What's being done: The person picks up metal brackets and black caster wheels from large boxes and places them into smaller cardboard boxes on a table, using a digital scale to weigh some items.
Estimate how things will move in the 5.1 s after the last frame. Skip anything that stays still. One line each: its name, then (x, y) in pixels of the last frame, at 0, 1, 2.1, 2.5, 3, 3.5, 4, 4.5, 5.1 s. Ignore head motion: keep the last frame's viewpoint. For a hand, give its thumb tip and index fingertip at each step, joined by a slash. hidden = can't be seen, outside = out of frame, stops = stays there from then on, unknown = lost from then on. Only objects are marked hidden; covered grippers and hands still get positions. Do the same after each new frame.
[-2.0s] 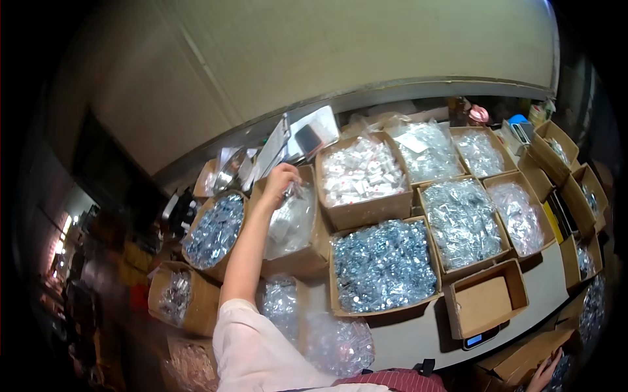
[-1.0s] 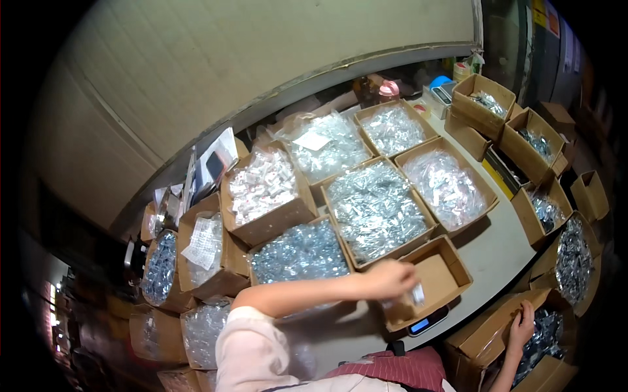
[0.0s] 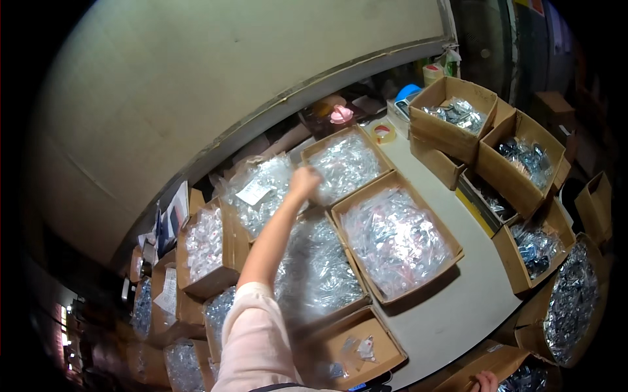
clear packet of silver screws: hidden hidden (311, 275) (349, 328) (342, 360) stops
left hand: (319, 181)/(317, 175) (377, 260)/(381, 258) (324, 260)/(321, 253) (333, 328)/(335, 329) (245, 299)/(239, 288) (220, 309)/(226, 307) (175, 339)/(173, 339) (183, 363)/(186, 362) (217, 368)/(222, 370)
right hand: (481, 381)/(481, 374) (479, 383)/(477, 378) (480, 384)/(479, 377) (482, 380)/(480, 374) (490, 375)/(488, 368) (497, 365)/(499, 355) (509, 349)/(514, 338) (507, 351)/(508, 342) (503, 356)/(500, 350)

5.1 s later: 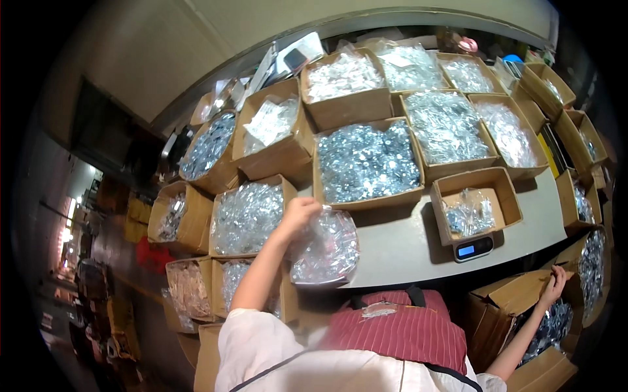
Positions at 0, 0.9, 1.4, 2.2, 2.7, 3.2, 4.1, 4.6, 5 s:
bag of wooden dowels: hidden hidden hidden (189, 286) (159, 244) hidden hidden (188, 215) (247, 211)
small bag of metal clips: hidden hidden hidden hidden hidden hidden (182, 202) (180, 183) (312, 202)
left hand: (319, 207)/(321, 212) (327, 229)/(327, 231) (245, 273)/(243, 272) (199, 278)/(194, 279) (157, 240)/(157, 237) (199, 211)/(197, 210) (187, 203)/(186, 206) (178, 185)/(184, 195) (285, 169)/(284, 188)

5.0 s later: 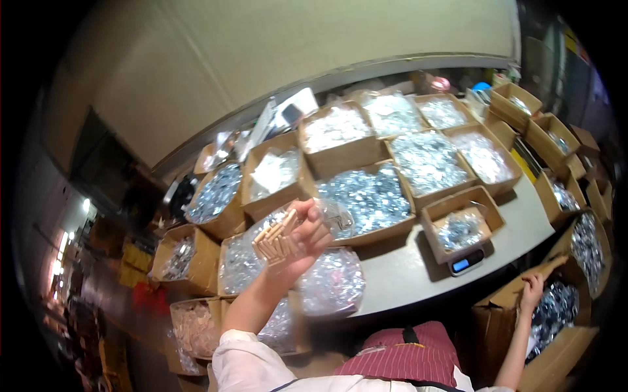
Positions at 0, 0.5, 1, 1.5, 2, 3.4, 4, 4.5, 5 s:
bag of wooden dowels: (276, 238) (408, 184) (472, 216) stops
small bag of metal clips: (338, 219) (460, 204) (475, 209) hidden hidden hidden hidden hidden hidden
bagged black casters and hardware: hidden hidden hidden hidden hidden (227, 388) outside outside hidden
left hand: (307, 202)/(309, 216) (441, 175)/(446, 186) (451, 254)/(452, 246) (391, 390)/(391, 389) outside outside outside outside unknown
right hand: (529, 284)/(527, 281) (528, 283)/(525, 280) (524, 283)/(522, 278) (514, 282)/(513, 280) outside outside outside unknown

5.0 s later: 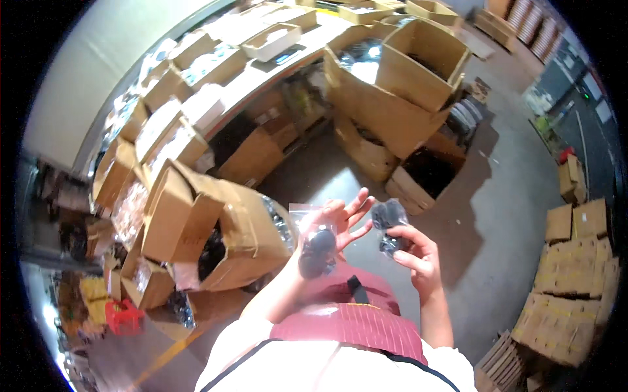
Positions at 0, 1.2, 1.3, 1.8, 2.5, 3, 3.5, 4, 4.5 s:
bagged black casters and hardware: (317, 247) (299, 70) (301, 70) (295, 72) (354, 125) (376, 134) (409, 149) (442, 166) (427, 207)
clear bag of black caster wheels: hidden hidden (359, 64) (346, 48) (366, 108) hidden hidden hidden hidden
left hand: (332, 203)/(326, 218) (293, 69)/(310, 73) (296, 73)/(306, 72) (298, 64)/(307, 69) (362, 114)/(366, 127) (375, 119)/(389, 127) (383, 133)/(390, 139) (428, 156)/(431, 158) (414, 194)/(418, 196)
right hand: (399, 259)/(393, 237) (345, 61)/(349, 53) (348, 66)/(354, 58) (351, 50)/(349, 46) (377, 105)/(379, 90) (427, 175)/(426, 173) (419, 178)/(423, 173) (424, 178)/(424, 179) (447, 159)/(446, 160)

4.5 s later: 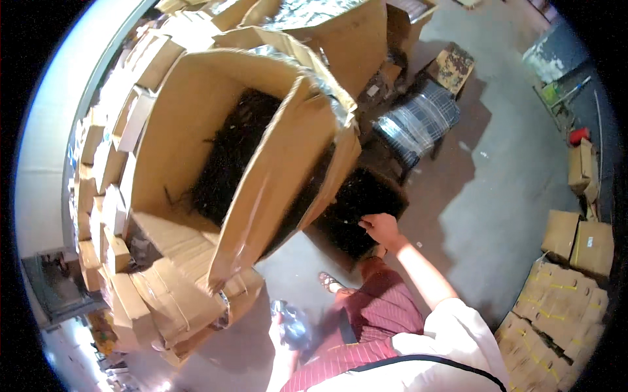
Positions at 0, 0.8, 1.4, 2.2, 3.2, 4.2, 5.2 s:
bagged black casters and hardware: (292, 326) (256, 352) (202, 347) (163, 271) (159, 269) (145, 262) (91, 176)
black hex key: (364, 224) (244, 349) (186, 332) (169, 268) (160, 260) (149, 255) hidden
black hex key: hidden hidden hidden hidden hidden (166, 100) (87, 175)
left hand: (276, 314)/(288, 308) (248, 350)/(259, 338) (203, 342)/(211, 336) (147, 265)/(161, 249) (147, 261)/(158, 252) (133, 252)/(144, 242) (93, 167)/(104, 159)
right hand: (359, 225)/(364, 220) (252, 355)/(262, 358) (215, 369)/(207, 360) (259, 155)/(269, 134) (277, 166)/(289, 164) (174, 124)/(188, 117) (83, 179)/(86, 173)

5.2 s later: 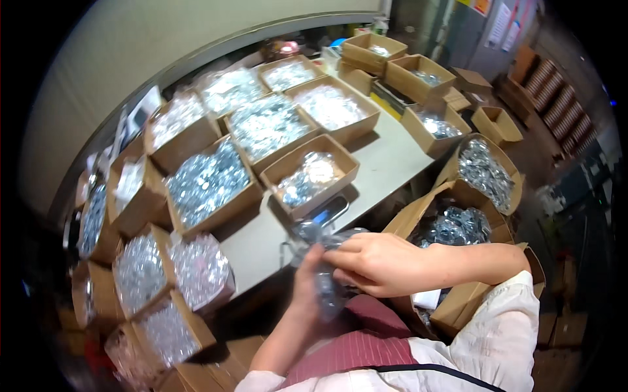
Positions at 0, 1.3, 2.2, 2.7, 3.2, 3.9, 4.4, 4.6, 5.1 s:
small shallow cardboard tray: (309, 176) (309, 176) (309, 176) (309, 176) (309, 176) (309, 176) (304, 175) (304, 177) (299, 240)
bagged black casters and hardware: (322, 265) (262, 139) (246, 166) (177, 216) (181, 224) (192, 239) (208, 249) (210, 270) (211, 338)
black hex key: (289, 251) hidden (258, 125) (170, 177) (170, 183) (179, 198) hidden hidden hidden
bag of metal brackets: hidden (461, 155) (273, 137) (188, 191) (186, 196) (195, 211) (209, 222) (202, 237) hidden
left hand: (315, 246)/(339, 245) (241, 127)/(268, 125) (217, 154)/(248, 147) (160, 215)/(166, 199) (162, 226)/(165, 205) (171, 236)/(174, 219) (192, 247)/(192, 230) (182, 274)/(196, 252) (176, 338)/(205, 316)
right hand: (345, 276)/(340, 264) (469, 150)/(467, 149) (299, 131)/(295, 131) (409, 108)/(416, 107) (440, 141)/(444, 136) (353, 102)/(346, 110) (339, 157)/(339, 164) (341, 172)/(339, 175) (340, 262)/(347, 242)

